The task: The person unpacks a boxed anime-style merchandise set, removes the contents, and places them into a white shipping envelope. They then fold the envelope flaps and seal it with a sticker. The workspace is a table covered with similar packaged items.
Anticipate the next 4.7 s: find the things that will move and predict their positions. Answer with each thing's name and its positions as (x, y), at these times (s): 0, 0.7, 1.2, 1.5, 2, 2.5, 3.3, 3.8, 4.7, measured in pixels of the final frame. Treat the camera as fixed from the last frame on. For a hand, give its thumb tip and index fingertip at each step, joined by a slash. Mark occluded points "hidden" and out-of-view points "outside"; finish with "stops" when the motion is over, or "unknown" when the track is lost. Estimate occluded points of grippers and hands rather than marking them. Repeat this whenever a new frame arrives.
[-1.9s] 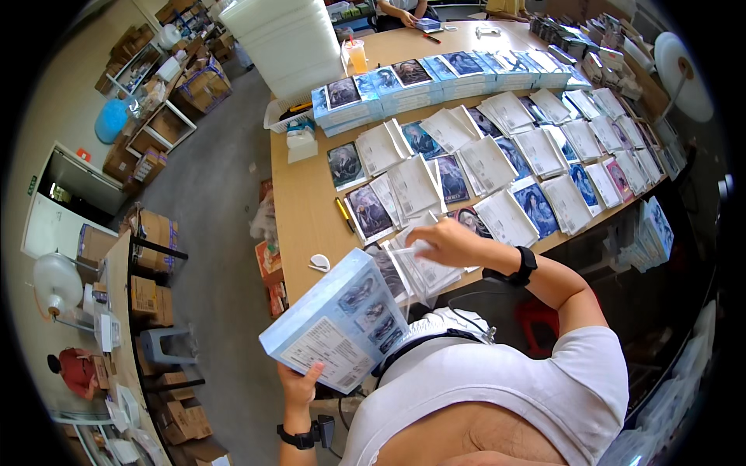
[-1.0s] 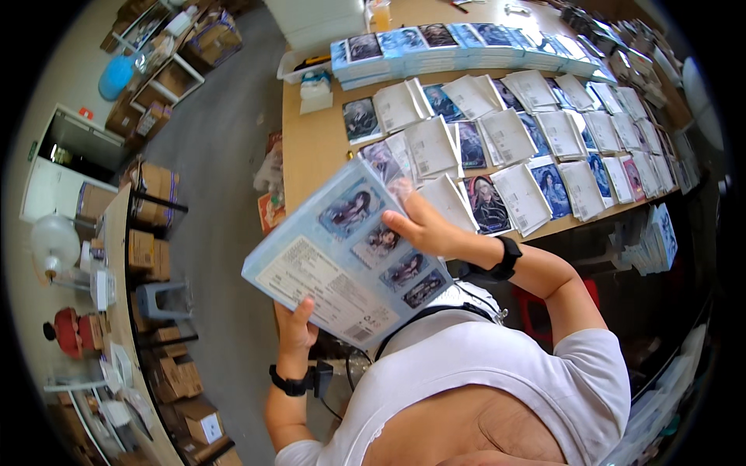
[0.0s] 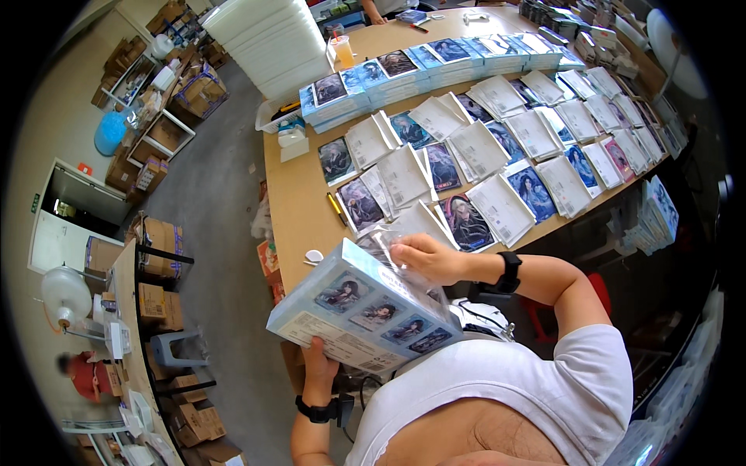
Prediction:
light blue illustrated box: (361, 310) (388, 308) (381, 312) (385, 318) (388, 330) (379, 330) stops
clear plastic wrap: (388, 253) (443, 278) (443, 290) (450, 297) (446, 300) (435, 290) (443, 292) (439, 274) (485, 310)
left hand: (315, 340)/(319, 314) (345, 337)/(337, 310) (342, 346)/(333, 319) (345, 352)/(336, 325) (357, 367)/(340, 341) (351, 373)/(335, 348) (362, 373)/(343, 350) (340, 378)/(330, 353) (331, 374)/(334, 344)
right hand: (391, 248)/(394, 268) (459, 317)/(447, 295) (454, 322)/(442, 299) (464, 321)/(463, 313) (469, 321)/(460, 327) (456, 302)/(447, 302) (390, 280)/(417, 263) (399, 240)/(413, 243) (448, 309)/(448, 306)

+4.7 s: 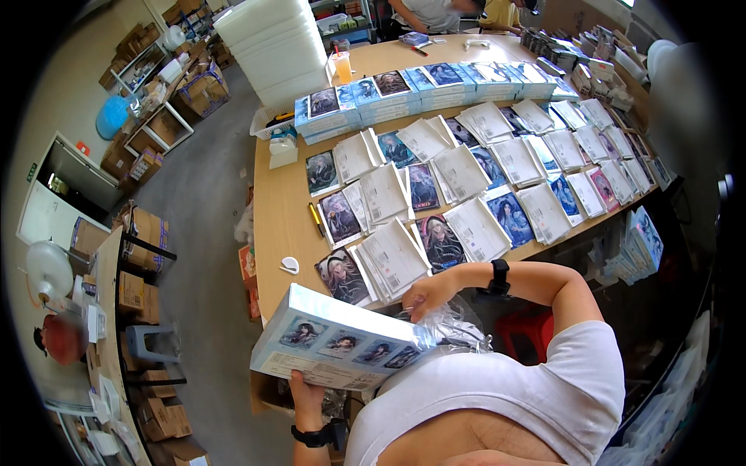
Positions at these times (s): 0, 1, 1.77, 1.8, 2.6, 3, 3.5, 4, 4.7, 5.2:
light blue illustrated box: (338, 340) (330, 345) (349, 323) (349, 322) (351, 328) (339, 328) (374, 260) (368, 250) (318, 269) (308, 268)
clear plastic wrap: (449, 326) (455, 326) hidden hidden hidden hidden (295, 347) (307, 407) (280, 398) (294, 399)
left hand: (292, 376)/(298, 347) (286, 381)/(293, 353) (296, 351)/(305, 318) (297, 350)/(306, 317) (300, 360)/(309, 328) (293, 362)/(299, 336) (291, 355)/(293, 361) (308, 408)/(303, 409) (280, 398)/(278, 399) (276, 396)/(267, 403)
right hand: (411, 323)/(412, 320) (421, 336)/(415, 332) (319, 295)/(317, 284) (320, 300)/(318, 287) (330, 295)/(315, 303) (380, 327)/(362, 291) (405, 241)/(399, 218) (384, 229)/(382, 207) (340, 268)/(343, 232) (327, 274)/(331, 235)

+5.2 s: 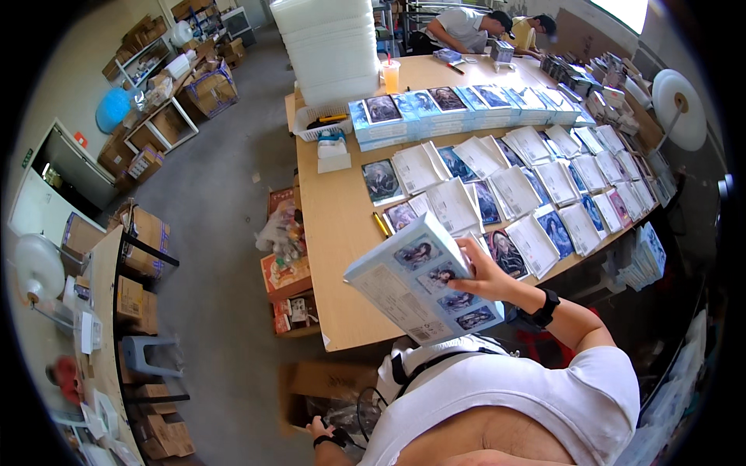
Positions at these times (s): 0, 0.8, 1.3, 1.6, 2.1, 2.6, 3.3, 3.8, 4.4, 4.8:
light blue illustrated box: (424, 280) (345, 313) (340, 330) (338, 339) (342, 334) (328, 332) (320, 299) (346, 296) (345, 326) (368, 327)
left hand: (317, 415)/(304, 423) (317, 358)/(299, 340) (319, 370)/(299, 370) (321, 384)/(306, 387) (321, 381)/(302, 384) (304, 369)/(282, 361) (263, 336)/(268, 332) (332, 354)/(288, 308) (289, 297)/(286, 280) (294, 279)/(312, 274)
right hand: (448, 285)/(449, 246) (382, 311)/(367, 269) (354, 275)/(337, 258) (331, 269)/(318, 274) (342, 274)/(328, 277) (356, 283)/(342, 277) (375, 302)/(372, 305) (375, 295)/(373, 240) (359, 321)/(338, 273) (328, 313)/(310, 270)

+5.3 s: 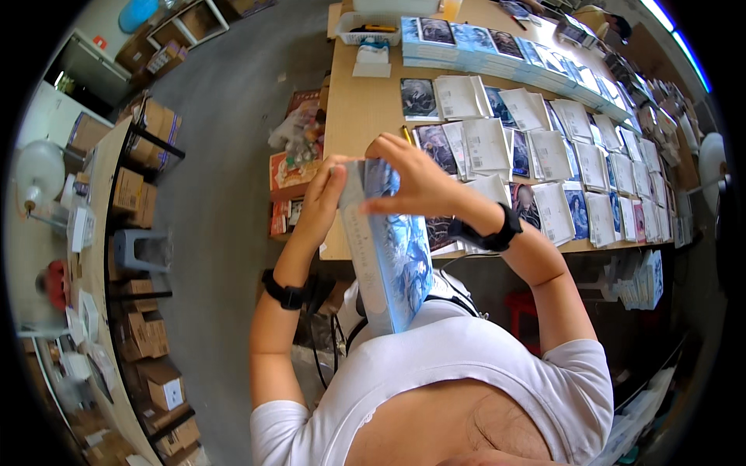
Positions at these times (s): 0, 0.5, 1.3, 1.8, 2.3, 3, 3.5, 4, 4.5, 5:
light blue illustrated box: (387, 247) (399, 248) (415, 237) (430, 230) (356, 208) (317, 216) (304, 221) (310, 215) (322, 168) (369, 116)
stack of white envelopes: hidden hidden hidden (341, 243) (326, 242) (345, 229) (337, 227) (351, 238) (360, 231) (360, 217)
left hand: (338, 164)/(355, 167) (359, 180)/(349, 172) (332, 190)/(328, 167) (251, 231)/(257, 208) (249, 245)/(249, 227) (291, 259)/(287, 247) (309, 238)/(305, 233) (312, 244)/(309, 239) (318, 219)/(313, 224) (328, 194)/(312, 202)
right hand: (365, 205)/(368, 161) (369, 208)/(364, 183) (375, 202)/(372, 147) (428, 211)/(420, 182) (449, 208)/(443, 204) (377, 229)/(375, 204) (341, 245)/(339, 218) (346, 252)/(325, 223) (330, 222)/(333, 216) (333, 201)/(338, 210)

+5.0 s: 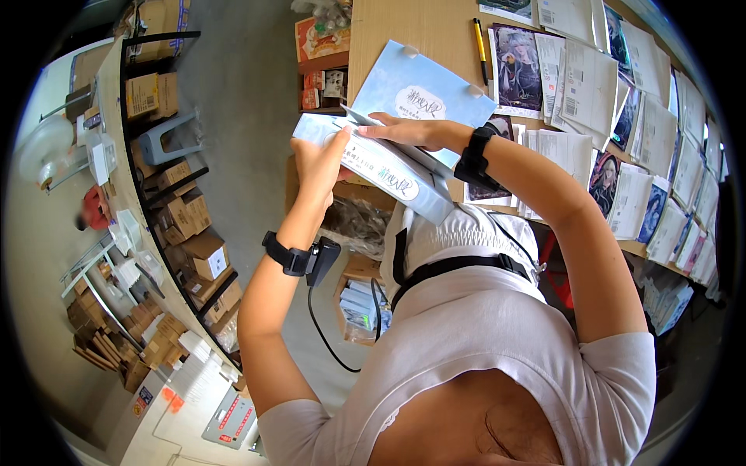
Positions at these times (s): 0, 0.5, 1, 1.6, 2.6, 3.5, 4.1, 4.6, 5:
light blue illustrated box: (381, 157) (378, 162) (370, 172) (359, 185) (365, 106) stops
stack of white envelopes: (399, 142) (396, 143) (404, 136) (398, 117) (498, 149) (385, 191) (395, 160) (392, 159) (391, 216)
left hand: (350, 129)/(330, 131) (342, 134)/(322, 135) (336, 150)/(317, 149) (313, 203)/(307, 191) (315, 184)/(315, 180) (338, 198)/(331, 161) (364, 172)/(363, 160) (370, 174)/(367, 160) (367, 232)/(371, 237)
right hand: (360, 129)/(372, 121) (358, 143)/(359, 107) (382, 113)/(362, 85) (394, 118)/(397, 100) (522, 140)/(520, 116) (408, 225)/(379, 219) (438, 160)/(432, 147) (426, 156)/(424, 137) (475, 240)/(480, 159)

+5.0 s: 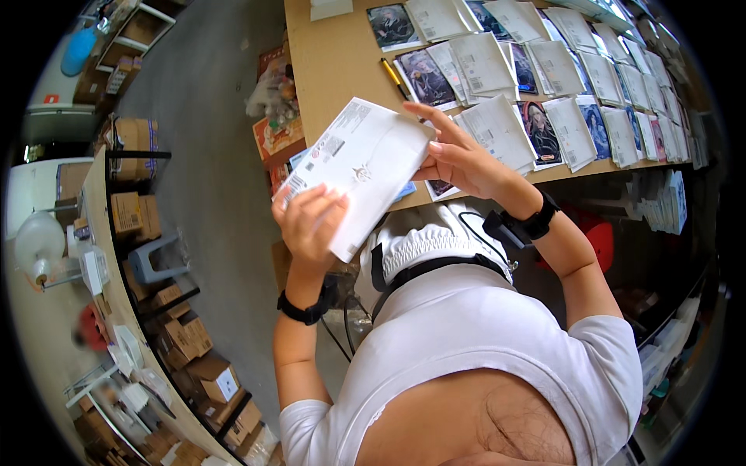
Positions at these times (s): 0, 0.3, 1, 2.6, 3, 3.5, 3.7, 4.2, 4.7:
stack of white envelopes: (356, 175) (420, 169) (485, 214) (566, 252) (560, 243) (572, 250) (569, 249) stops
left hand: (343, 207)/(346, 201) (384, 232)/(395, 205) (478, 165)/(489, 138) (571, 211)/(569, 204) (562, 204)/(554, 203) (575, 209)/(570, 193) (583, 207)/(565, 193) (575, 204)/(576, 191) (578, 209)/(581, 196)
right hand: (426, 153)/(404, 111) (452, 142)/(435, 112) (513, 176)/(512, 156) (578, 236)/(583, 196) (570, 290)/(565, 245) (584, 248)/(591, 224) (577, 253)/(587, 231) (591, 214)/(595, 204) (589, 207)/(591, 202)

